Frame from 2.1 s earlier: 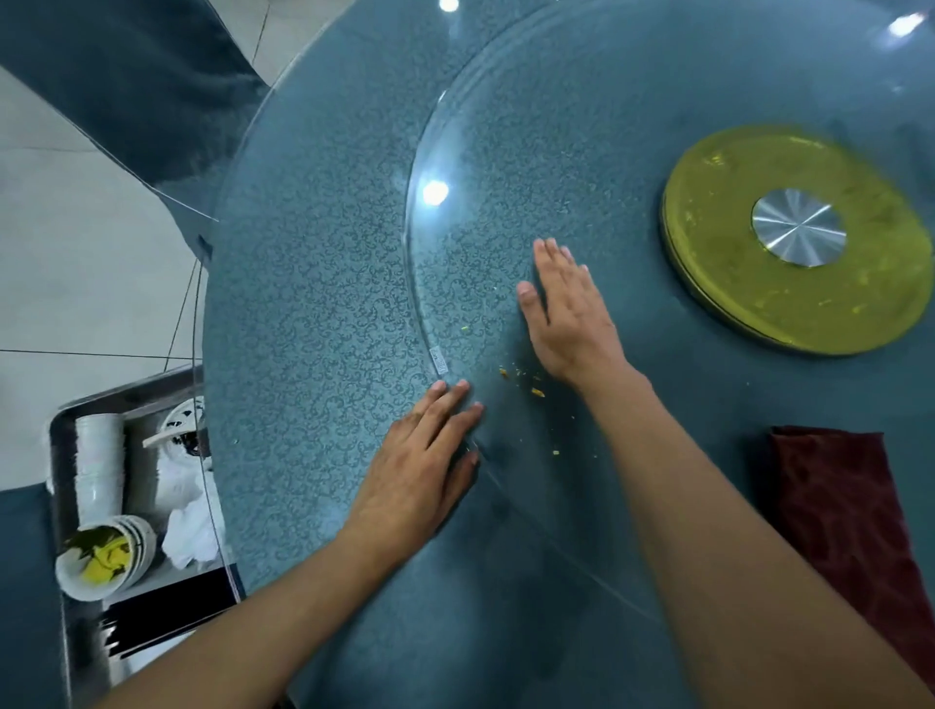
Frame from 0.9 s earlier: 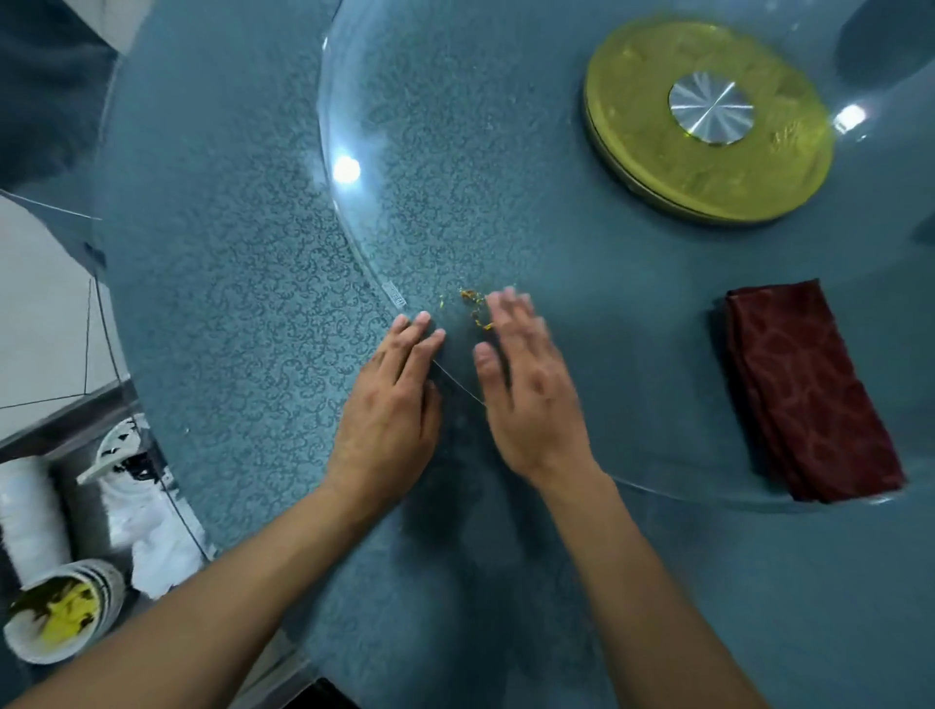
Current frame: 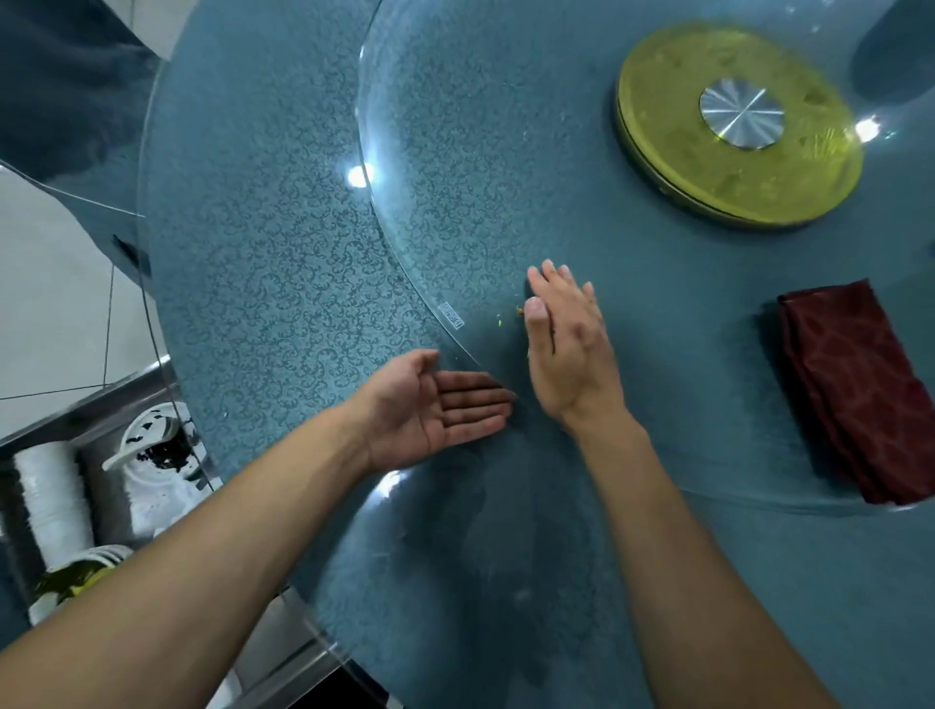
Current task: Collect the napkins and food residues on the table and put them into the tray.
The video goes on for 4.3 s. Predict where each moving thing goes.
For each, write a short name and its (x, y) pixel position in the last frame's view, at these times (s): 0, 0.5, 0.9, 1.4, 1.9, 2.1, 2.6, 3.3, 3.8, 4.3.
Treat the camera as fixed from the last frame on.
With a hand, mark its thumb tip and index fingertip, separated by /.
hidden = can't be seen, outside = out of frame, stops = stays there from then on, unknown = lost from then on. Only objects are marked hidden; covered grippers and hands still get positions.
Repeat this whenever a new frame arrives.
small yellow food crumbs: (516, 313) (504, 340) (495, 362) (483, 389) (489, 395) (485, 393) (489, 395) (494, 398) (426, 433) hidden
left hand: (443, 359)/(499, 396) (465, 353)/(516, 385) (487, 376)/(527, 399) (494, 380)/(528, 381) (499, 382)/(544, 389) (504, 382)/(547, 392) (503, 384)/(548, 393) (494, 381)/(536, 389) (424, 418)/(468, 432) (166, 515)/(148, 542)
right hand: (543, 299)/(538, 268) (499, 360)/(495, 320) (473, 407)/(462, 371) (511, 386)/(528, 341) (527, 388)/(552, 347) (511, 392)/(507, 351) (495, 420)/(491, 378) (533, 385)/(557, 349) (471, 427)/(465, 403) (173, 517)/(143, 490)

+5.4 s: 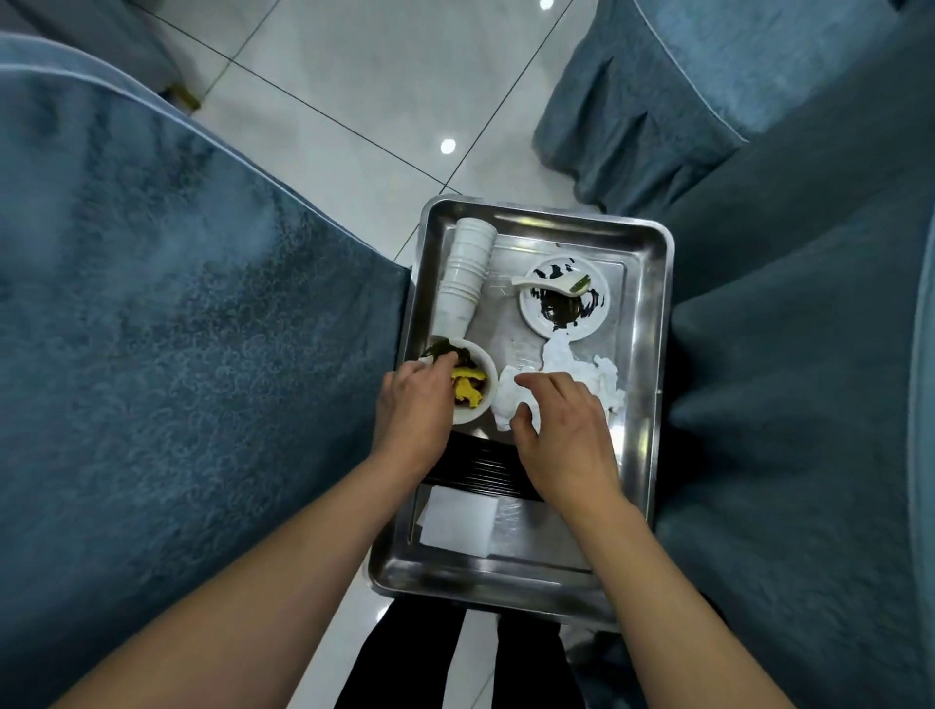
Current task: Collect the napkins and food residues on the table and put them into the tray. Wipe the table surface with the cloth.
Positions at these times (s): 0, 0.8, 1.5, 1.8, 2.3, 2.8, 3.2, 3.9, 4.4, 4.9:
left hand: (445, 377)/(451, 351) (484, 418)/(492, 383) outside outside outside outside outside outside outside outside
right hand: (524, 409)/(521, 383) (587, 438)/(589, 383) outside outside outside outside outside outside outside outside

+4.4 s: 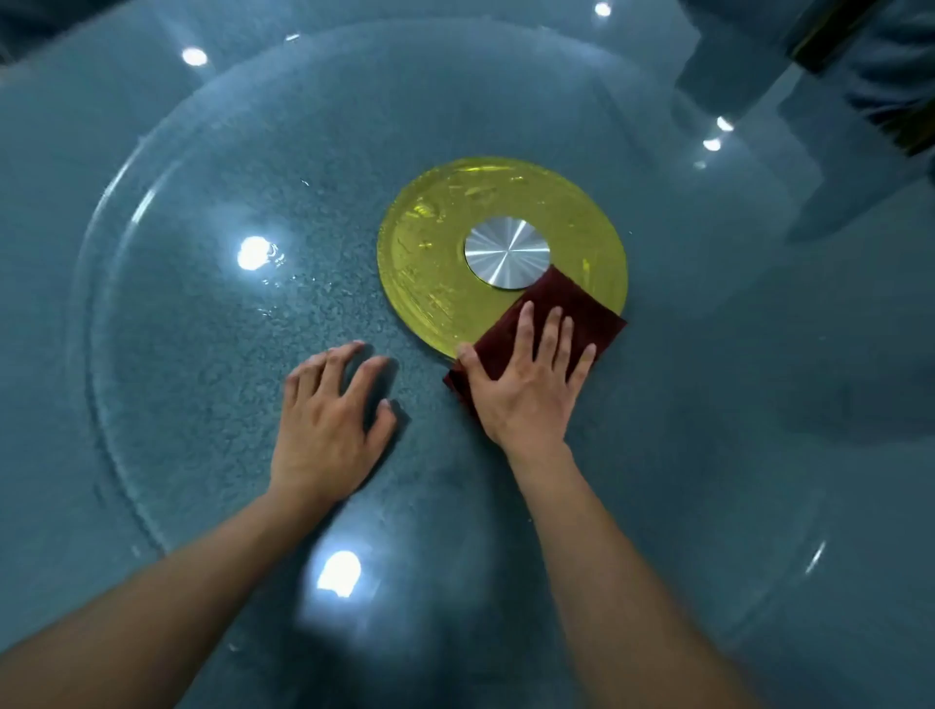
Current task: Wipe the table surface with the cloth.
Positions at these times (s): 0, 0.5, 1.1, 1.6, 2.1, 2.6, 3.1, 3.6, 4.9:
dark red cloth: (533, 351) (676, 362) (466, 478) (705, 466) (747, 485) (545, 564) (472, 532) (493, 556) (291, 589)
round glass turntable with yellow hub: (507, 253) (511, 257) (511, 262) (520, 277) (524, 279) (508, 289) (491, 281) (489, 288) (495, 270)
left hand: (384, 401)/(377, 365) (368, 436)/(361, 386) (330, 514)/(338, 456) (417, 609)/(425, 546) (422, 599)/(428, 544) (380, 613)/(394, 568) (239, 565)/(227, 495) (186, 567)/(203, 508) (187, 477)/(187, 425)
right hand: (474, 344)/(536, 307) (701, 378)/(685, 327) (469, 519)/(450, 459) (739, 501)/(727, 452) (750, 517)/(733, 464) (535, 607)/(529, 538) (454, 576)/(459, 506) (508, 605)/(500, 537) (281, 637)/(268, 566)

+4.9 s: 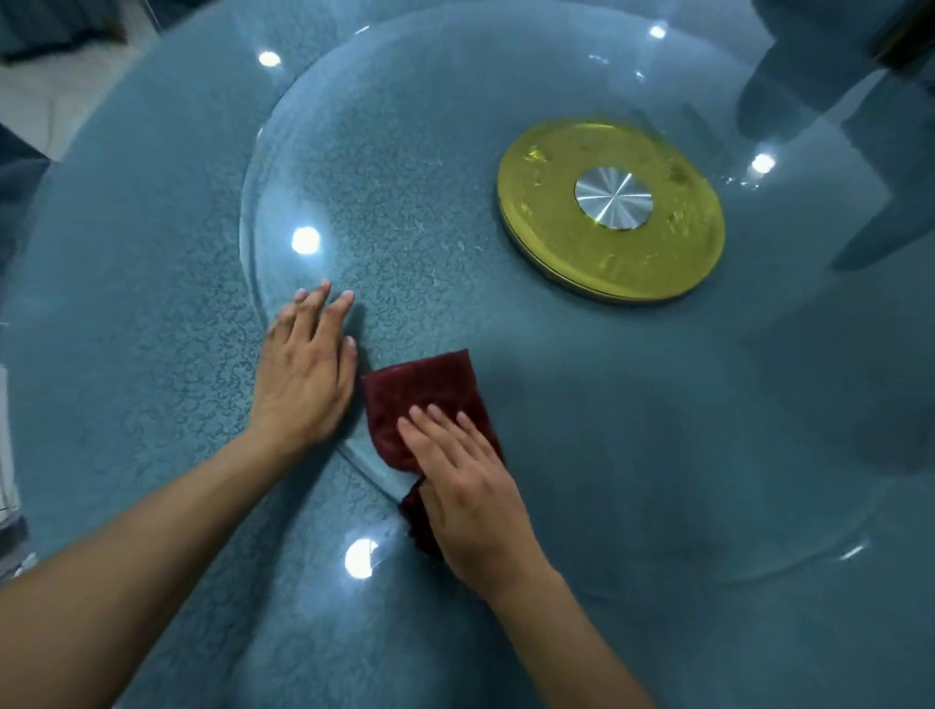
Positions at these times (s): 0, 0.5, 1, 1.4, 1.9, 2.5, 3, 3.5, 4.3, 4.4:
dark red cloth: (431, 443) (486, 307) (591, 264) (437, 403) (470, 392) (540, 347) (605, 322) (525, 371) (636, 324) (643, 309)
left hand: (347, 340)/(341, 303) (374, 383)/(366, 347) (304, 335)/(302, 300) (327, 398)/(327, 359) (382, 451)/(394, 425) (340, 440)/(331, 395) (277, 348)/(285, 316) (315, 390)/(310, 366) (339, 353)/(313, 304) (347, 366)/(318, 314)
right hand: (429, 474)/(413, 420) (478, 330)/(472, 289) (572, 278)/(574, 249) (441, 429)/(426, 370) (457, 419)/(465, 362) (521, 374)/(527, 324) (581, 339)/(593, 302) (504, 394)/(516, 343) (601, 330)/(632, 293) (608, 311)/(644, 279)

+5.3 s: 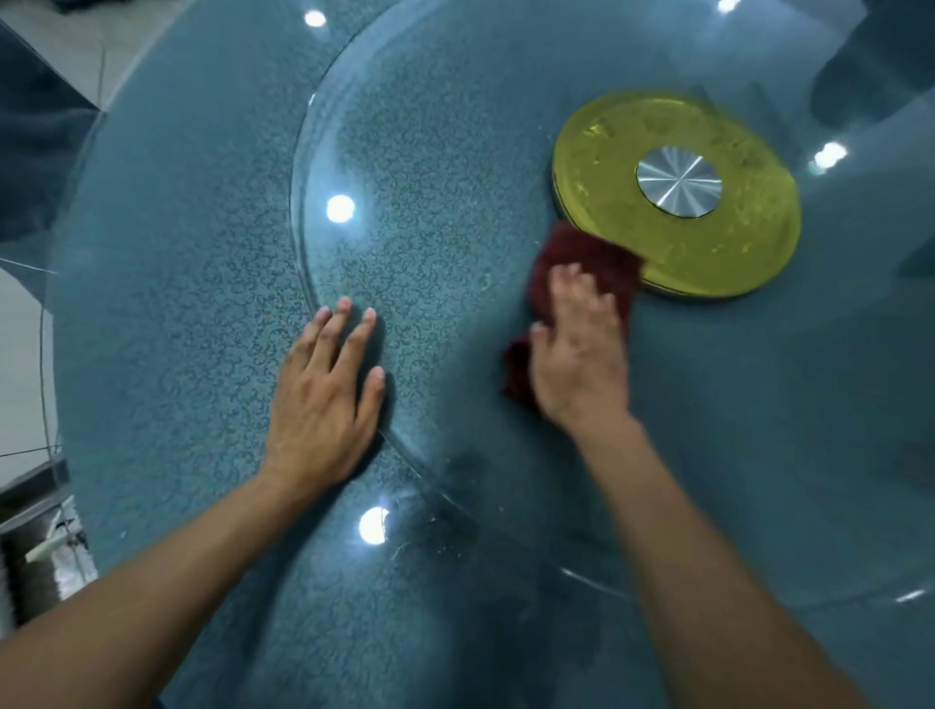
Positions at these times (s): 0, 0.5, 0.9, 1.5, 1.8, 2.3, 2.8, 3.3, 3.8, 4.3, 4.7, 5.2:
dark red cloth: (573, 310) (679, 313) (447, 406) (492, 357) (632, 319) (488, 360) (531, 317) (707, 300) (492, 333) (539, 300) (684, 348) (575, 221)
left hand: (376, 366)/(364, 316) (362, 338)/(344, 286) (363, 388)/(363, 344) (367, 381)/(366, 348) (359, 338)/(352, 297) (380, 399)/(373, 355) (357, 368)/(339, 320) (374, 377)/(350, 315) (337, 377)/(338, 359) (375, 395)/(362, 350) (387, 350)/(391, 322) (475, 229)/(468, 198)
right hand: (543, 325)/(568, 275) (646, 320)/(672, 279) (408, 439)/(422, 364) (458, 377)/(475, 309) (601, 333)/(623, 283) (462, 386)/(461, 318) (504, 338)/(525, 278) (673, 301)/(709, 270) (472, 355)/(468, 295) (504, 320)/(527, 266) (647, 347)/(682, 310) (557, 226)/(555, 180)

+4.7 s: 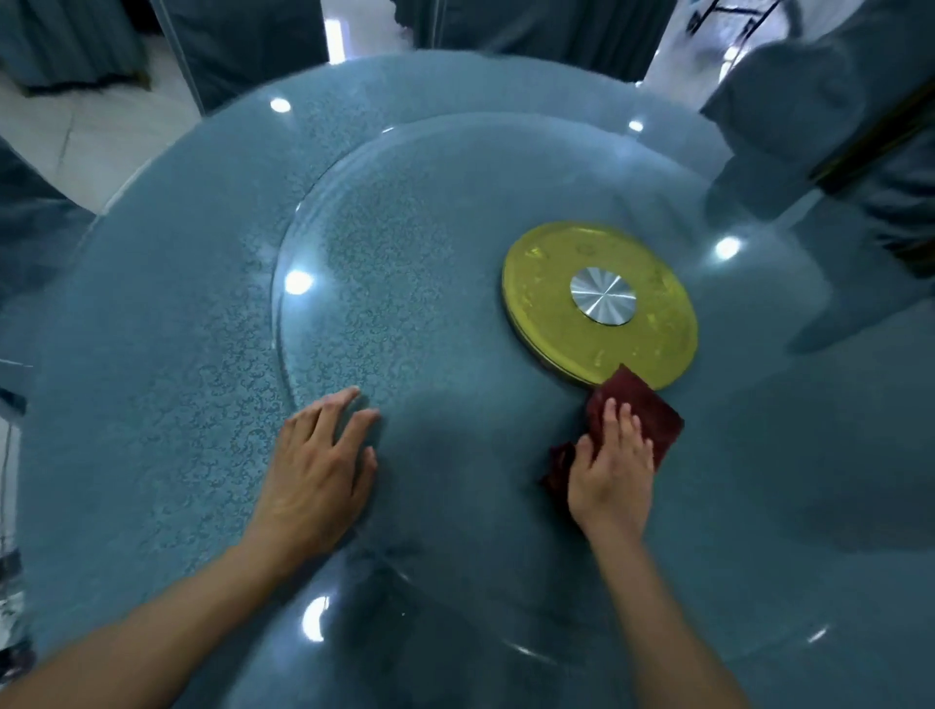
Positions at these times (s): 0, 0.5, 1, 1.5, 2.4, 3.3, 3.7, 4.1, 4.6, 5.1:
dark red cloth: (617, 439) (523, 330) (540, 251) (655, 276) (532, 366) (331, 348) (631, 499) (432, 593) outside (364, 650)
round glass turntable with yellow hub: (602, 295) (603, 297) (602, 298) (602, 298) (605, 296) (584, 295) (592, 307) (600, 318) stops
left hand: (364, 450)/(367, 423) (440, 337)/(434, 308) (454, 330)/(441, 303) (456, 334)/(443, 303) (408, 367)/(409, 341) (303, 463)/(291, 422) (313, 478)/(299, 435) (312, 501)/(302, 447) outside/(220, 669) outside
right hand: (587, 438)/(613, 405) (509, 335)/(506, 296) (519, 248)/(531, 218) (630, 264)/(654, 250) (502, 381)/(516, 339) (304, 374)/(300, 326) (602, 506)/(623, 462) (428, 600)/(426, 550) outside (329, 686)/(364, 597)

